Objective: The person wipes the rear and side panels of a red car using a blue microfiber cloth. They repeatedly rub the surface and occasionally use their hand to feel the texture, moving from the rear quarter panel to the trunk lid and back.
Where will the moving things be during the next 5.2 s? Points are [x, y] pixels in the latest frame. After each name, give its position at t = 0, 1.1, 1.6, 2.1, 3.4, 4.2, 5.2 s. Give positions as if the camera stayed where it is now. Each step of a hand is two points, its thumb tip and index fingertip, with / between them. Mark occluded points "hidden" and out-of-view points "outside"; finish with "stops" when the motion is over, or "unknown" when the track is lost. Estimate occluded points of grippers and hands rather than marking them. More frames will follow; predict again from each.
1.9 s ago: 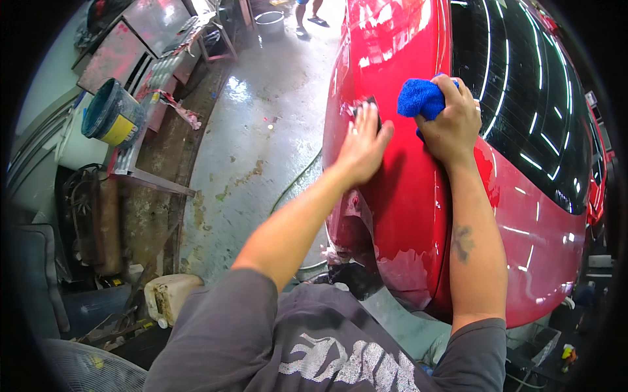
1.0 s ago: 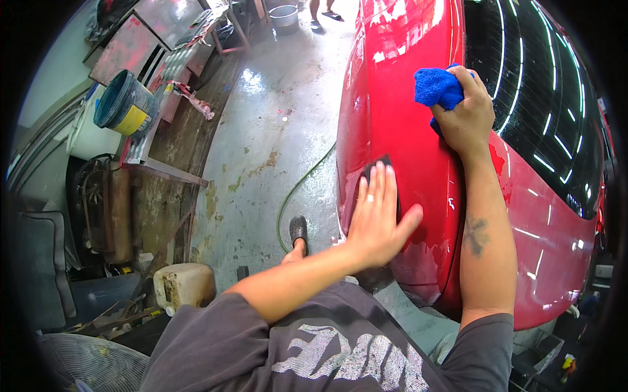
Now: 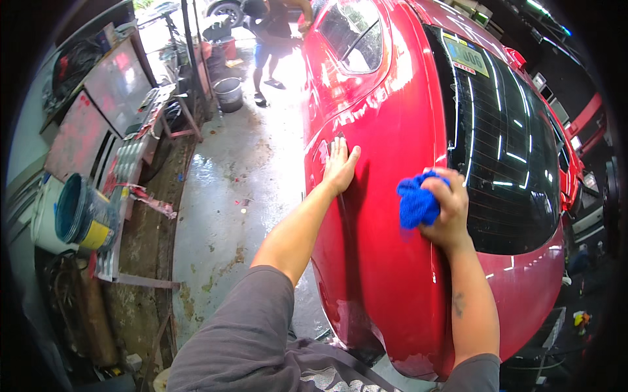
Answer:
blue microfiber cloth: [419, 202] [431, 178] [430, 179] [430, 178] [421, 113] [429, 112] [429, 115]
black sanding block: [339, 140] [348, 130] [346, 150] [345, 152] [352, 186] [340, 143] [357, 170]
left hand: [361, 157]/[341, 142] [375, 152]/[353, 131] [374, 174]/[350, 150] [372, 173]/[349, 150] [378, 213]/[355, 186] [364, 163]/[344, 146] [377, 200]/[360, 165]
right hand: [417, 202]/[428, 186] [422, 179]/[437, 164] [423, 181]/[437, 166] [426, 177]/[437, 163] [423, 108]/[433, 103] [426, 115]/[434, 99] [425, 115]/[434, 100]

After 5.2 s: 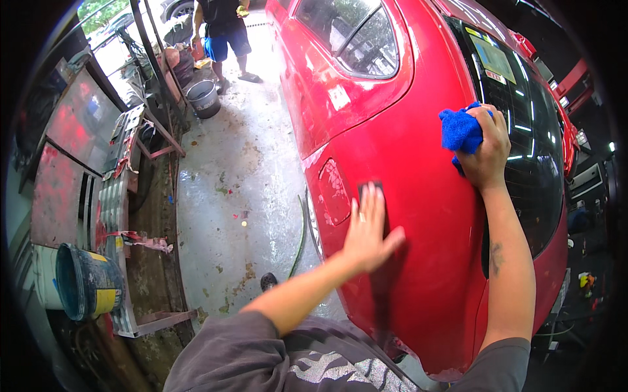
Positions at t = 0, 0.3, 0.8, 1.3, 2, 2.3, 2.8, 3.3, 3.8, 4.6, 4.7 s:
blue microfiber cloth: [461, 131] [461, 130] [458, 129] [456, 125] [456, 126] [456, 122] [462, 140] [456, 131] [331, 177] [211, 301] [189, 305]
black sanding block: [370, 191] [366, 181] [381, 195] [365, 145] [369, 205] [366, 131] [377, 161] [351, 151] [375, 168] [200, 324] [173, 323]
left hand: [398, 224]/[372, 185] [397, 203]/[369, 171] [409, 215]/[383, 180] [398, 177]/[370, 146] [398, 239]/[374, 197] [391, 166]/[367, 131] [374, 200]/[382, 167] [341, 164]/[348, 156] [337, 155]/[361, 164] [230, 303]/[235, 325] [200, 315]/[203, 334]
right hand: [455, 130]/[468, 112] [454, 127]/[467, 111] [453, 128]/[465, 112] [450, 125]/[464, 108] [451, 128]/[465, 110] [451, 123]/[464, 104] [457, 137]/[470, 121] [456, 133]/[466, 117] [315, 189]/[345, 167] [192, 303]/[217, 340] [172, 315]/[186, 343]

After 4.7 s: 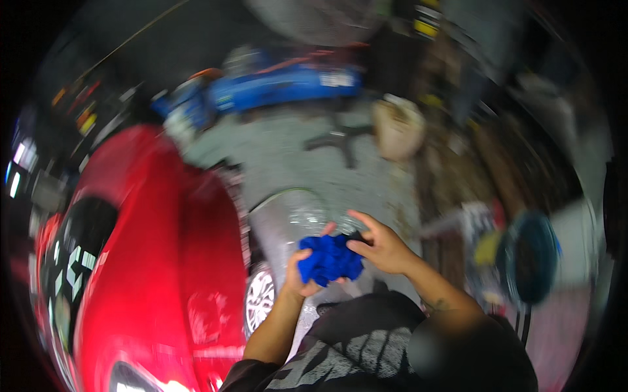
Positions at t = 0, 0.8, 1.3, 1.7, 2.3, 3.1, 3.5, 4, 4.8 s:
blue microfiber cloth: [330, 260] [511, 281] [510, 281] [551, 206] [146, 285] [81, 326] [79, 327] [77, 328] [74, 326]
black sanding block: [357, 240] hidden hidden hidden [374, 274] [182, 325] [171, 330] [130, 318] [98, 328]
left hand: [305, 250]/[332, 226] [515, 295]/[523, 283] [512, 290]/[518, 279] [546, 225]/[546, 196] [127, 275]/[131, 269] [79, 333]/[64, 327] [87, 337]/[64, 329] [89, 335]/[64, 326] [83, 332]/[63, 324]
right hand: [351, 250]/[350, 217] [514, 283]/[513, 271] [517, 271]/[519, 260] [528, 238]/[531, 226] [380, 264]/[365, 253] [197, 342]/[177, 336] [184, 347]/[162, 338] [155, 341]/[133, 331] [126, 333]/[106, 336]

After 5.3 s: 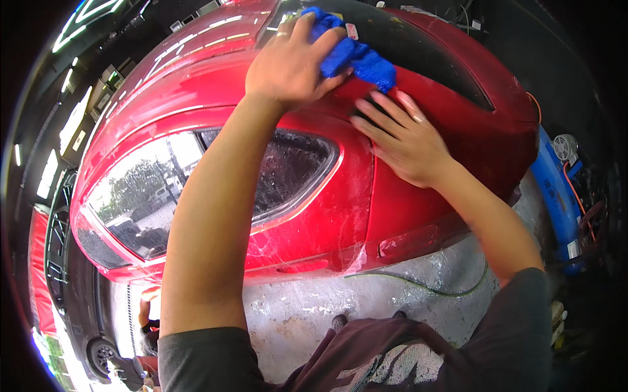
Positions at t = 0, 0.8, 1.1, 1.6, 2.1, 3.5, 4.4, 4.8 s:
blue microfiber cloth: [353, 57] [376, 67] [374, 72] [389, 76] [389, 82] [376, 61] [451, 98] [453, 98]
black sanding block: [365, 106] [408, 145] [384, 100] [397, 189] hidden [404, 258] hidden hidden
left hand: [349, 69]/[349, 28] [350, 62]/[347, 24] [345, 63]/[341, 26] [352, 63]/[349, 23] [349, 61]/[344, 23] [382, 85]/[378, 40] [442, 101]/[458, 80] [443, 100]/[461, 80]
right hand: [380, 149]/[361, 118] [401, 179]/[389, 145] [381, 152]/[378, 116] [373, 209]/[383, 178] [373, 205]/[384, 174] [423, 263]/[420, 251] [406, 206]/[434, 199] [393, 210]/[420, 200]

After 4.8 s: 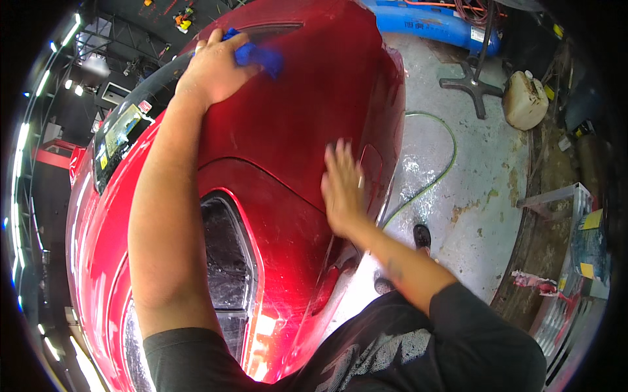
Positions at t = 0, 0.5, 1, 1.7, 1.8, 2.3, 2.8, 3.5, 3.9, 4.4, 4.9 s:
blue microfiber cloth: [256, 56] [262, 54] [290, 44] [333, 27] [334, 27] [332, 27] [340, 25] [329, 26] [331, 21] [335, 23] outside
black sanding block: hidden hidden hidden hidden [369, 74] [371, 52] [371, 37] [372, 19] [409, 57] [442, 101] [464, 109]
left hand: [251, 66]/[246, 38] [253, 63]/[268, 32] [283, 54]/[281, 35] [331, 35]/[329, 20] [331, 35]/[329, 20] [329, 35]/[328, 20] [337, 33]/[336, 18] [330, 39]/[331, 23] [329, 38]/[344, 10] [357, 39]/[344, 24] [363, 9]/[360, 5]
right hand: [324, 180]/[332, 148] [327, 161]/[335, 131] [357, 55]/[361, 45] [362, 59]/[368, 44] [360, 85]/[362, 65] [363, 69]/[368, 52] [376, 39]/[378, 30] [368, 30]/[369, 20] [381, 2]/[371, 4] [441, 98]/[441, 98] [465, 111]/[471, 113]

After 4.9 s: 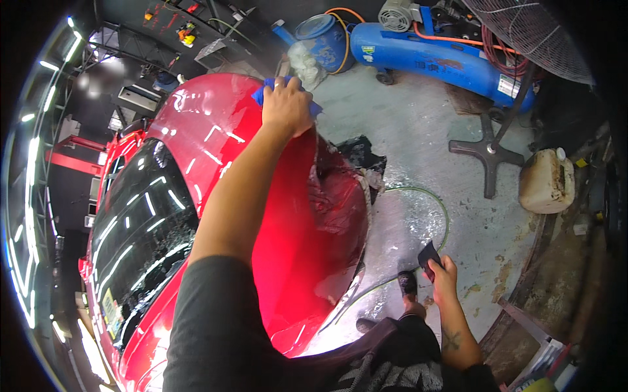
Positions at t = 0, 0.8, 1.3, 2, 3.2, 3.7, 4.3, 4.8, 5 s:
blue microfiber cloth: [286, 96] [243, 204] [224, 207] [226, 202] [224, 203] [225, 202] [234, 200] [227, 169] [224, 171]
black sanding block: [430, 259] [395, 207] [299, 240] hidden hidden hidden hidden hidden hidden
left hand: [308, 115]/[306, 103] [254, 232]/[249, 226] [234, 225]/[220, 215] [236, 222]/[224, 207] [233, 224]/[219, 213] [235, 226]/[222, 212] [249, 223]/[235, 199] [260, 188]/[247, 169] [256, 189]/[243, 170]
right hand: [430, 261]/[437, 265] [397, 200]/[392, 185] [289, 266]/[288, 237] [299, 171]/[310, 145] [302, 182]/[310, 152] [309, 144]/[315, 126] [328, 219]/[319, 198] [326, 193]/[319, 168] [328, 178]/[324, 151]

